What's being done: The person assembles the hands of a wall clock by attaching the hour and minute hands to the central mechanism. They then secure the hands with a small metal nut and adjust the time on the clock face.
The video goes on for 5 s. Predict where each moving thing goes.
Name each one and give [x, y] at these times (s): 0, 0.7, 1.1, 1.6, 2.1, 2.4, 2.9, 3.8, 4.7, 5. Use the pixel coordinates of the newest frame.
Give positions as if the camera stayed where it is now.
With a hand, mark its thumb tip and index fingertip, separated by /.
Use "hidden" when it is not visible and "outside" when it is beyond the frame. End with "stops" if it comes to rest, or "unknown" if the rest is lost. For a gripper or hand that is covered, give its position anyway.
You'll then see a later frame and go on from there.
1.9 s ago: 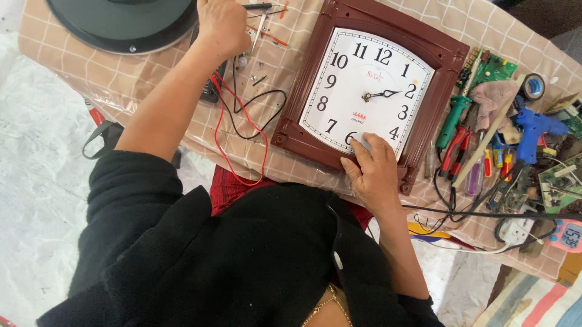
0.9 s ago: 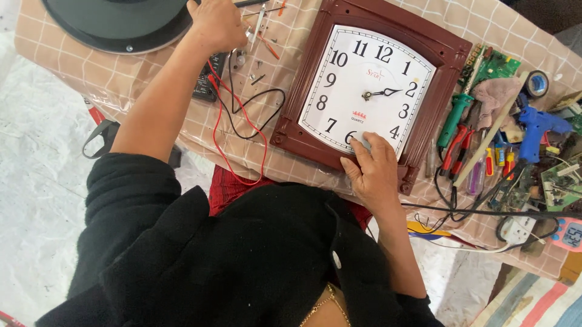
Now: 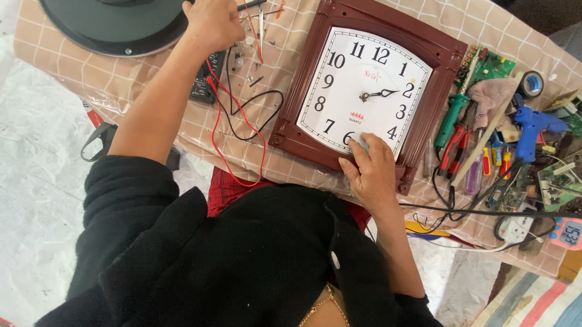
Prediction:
black minute hand with silver back: hidden [236, 37] [233, 13] [267, 33] [318, 63] [344, 99] [352, 111] [356, 128] [373, 105] [372, 105]
left hand: [229, 34]/[230, 31] [241, 26]/[236, 27] [238, 13]/[229, 12] outside/[251, 9] [324, 77]/[322, 82] [350, 115]/[350, 111] [357, 126]/[360, 120] [353, 110]/[352, 113] [355, 94]/[366, 83] [352, 97]/[365, 88]
right hand: [342, 161]/[351, 140] [342, 160]/[351, 140] [341, 160]/[351, 141] [343, 159]/[351, 141] [353, 146]/[356, 129] [362, 127]/[347, 125] [354, 132]/[354, 138] [357, 147]/[359, 152] [378, 118]/[377, 122] [377, 117]/[379, 117]

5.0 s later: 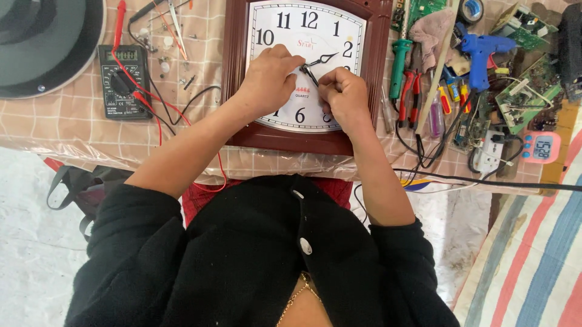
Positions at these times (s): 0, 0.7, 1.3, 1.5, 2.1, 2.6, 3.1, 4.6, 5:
left hand: [290, 75]/[302, 62] [285, 81]/[298, 70] [291, 71]/[302, 60] [292, 71]/[299, 67] [292, 75]/[300, 69] [300, 66]/[303, 68] [304, 63]/[300, 68] [307, 63]/[299, 68] [298, 65]/[302, 68]
right hand: [321, 89]/[322, 89] [319, 90]/[323, 91] [314, 97]/[312, 76] [311, 98]/[311, 75] [310, 99]/[311, 77] [377, 85]/[379, 68] [356, 94]/[359, 78] [342, 100]/[349, 85] [342, 100]/[349, 85]

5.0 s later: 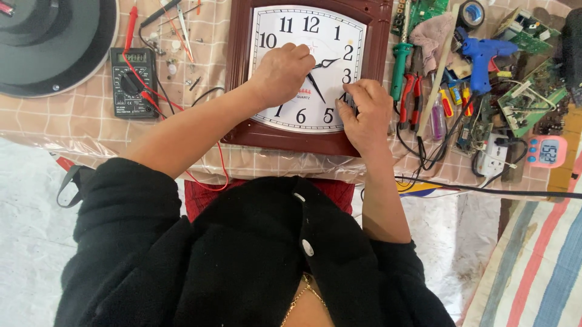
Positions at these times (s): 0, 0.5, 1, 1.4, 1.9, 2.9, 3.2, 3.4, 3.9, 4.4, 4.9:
black minute hand with silver back: [316, 86] [315, 85] [310, 78] stops
left hand: [298, 68]/[301, 70] [292, 68]/[300, 69] [285, 81]/[304, 68] [283, 80]/[302, 69] [282, 82]/[302, 69] [284, 85]/[301, 70] [287, 83]/[304, 69] [285, 79]/[302, 70] [284, 81]/[301, 65] [283, 85]/[298, 70] [300, 73]/[301, 68]
right hand: [339, 101]/[346, 86] [323, 106]/[327, 85] [310, 107]/[314, 83] [309, 108]/[312, 86] [309, 108]/[312, 84] [304, 112]/[307, 87] stops

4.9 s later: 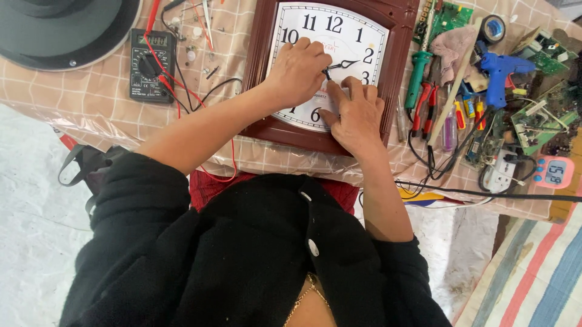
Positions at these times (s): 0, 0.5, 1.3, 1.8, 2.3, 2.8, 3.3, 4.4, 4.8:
black minute hand with silver back: [328, 77] [328, 76] [331, 75] [331, 74] [329, 77] [327, 84] [320, 97] [320, 85] [319, 87]
left hand: [320, 72]/[322, 67] [317, 67]/[319, 72] [314, 77]/[319, 74] [313, 83]/[316, 77] [310, 80]/[317, 77] [315, 81]/[318, 76] [309, 79]/[315, 78] [174, 53]/[167, 59] [183, 78]/[183, 75]
right hand: [321, 111]/[329, 87] [321, 113]/[331, 85] [320, 107]/[335, 80] [320, 105]/[336, 79] [318, 112]/[331, 82] [316, 116]/[323, 86] [313, 117]/[319, 86] stops

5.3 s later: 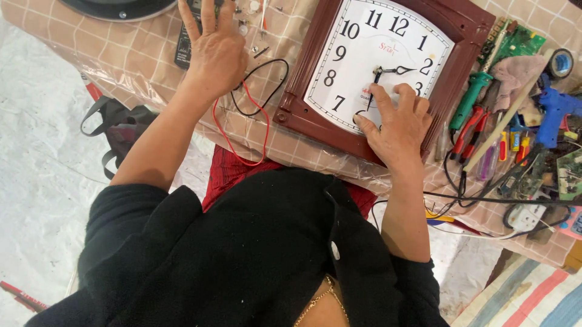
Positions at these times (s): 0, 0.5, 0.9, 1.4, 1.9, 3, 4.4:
small metal nut: hidden hidden hidden hidden hidden [344, 77] [373, 113]
left hand: [238, 53]/[236, 45] [241, 51]/[238, 45] [234, 50]/[233, 44] [243, 53]/[240, 46] [244, 57]/[242, 48] [339, 74]/[340, 82] [368, 114]/[369, 121]
right hand: [357, 118]/[371, 90] [359, 118]/[371, 90] [359, 118]/[373, 89] [359, 119]/[372, 91] [359, 117]/[374, 88] [364, 123]/[382, 88] [376, 114]/[376, 116]

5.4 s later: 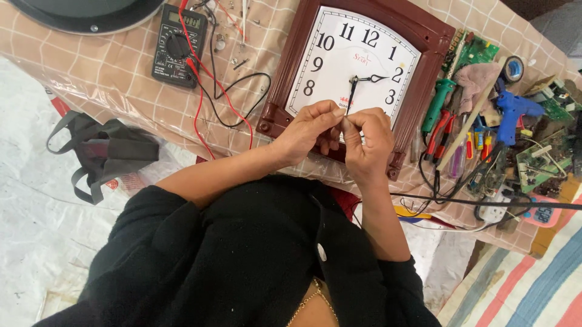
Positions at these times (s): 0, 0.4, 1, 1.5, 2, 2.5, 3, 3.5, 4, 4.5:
small metal nut: [345, 114] [344, 116] [345, 119] [348, 118] [345, 119] [338, 117] [327, 107] hidden hidden hidden
left hand: [341, 110]/[341, 124] [341, 112]/[341, 126] [345, 115]/[342, 128] [335, 106]/[335, 114] [331, 110]/[327, 122] [334, 115]/[335, 126] [322, 105]/[324, 120] [217, 51]/[211, 34] [209, 53]/[205, 48] [213, 53]/[205, 49]
right hand: [345, 116]/[346, 124] [343, 119]/[346, 129] [345, 119]/[347, 128] [350, 122]/[348, 118] [344, 126]/[346, 117] [339, 121]/[341, 119] [331, 108]/[329, 119] [293, 78]/[294, 86] [241, 46]/[255, 50] [273, 115]/[283, 112]

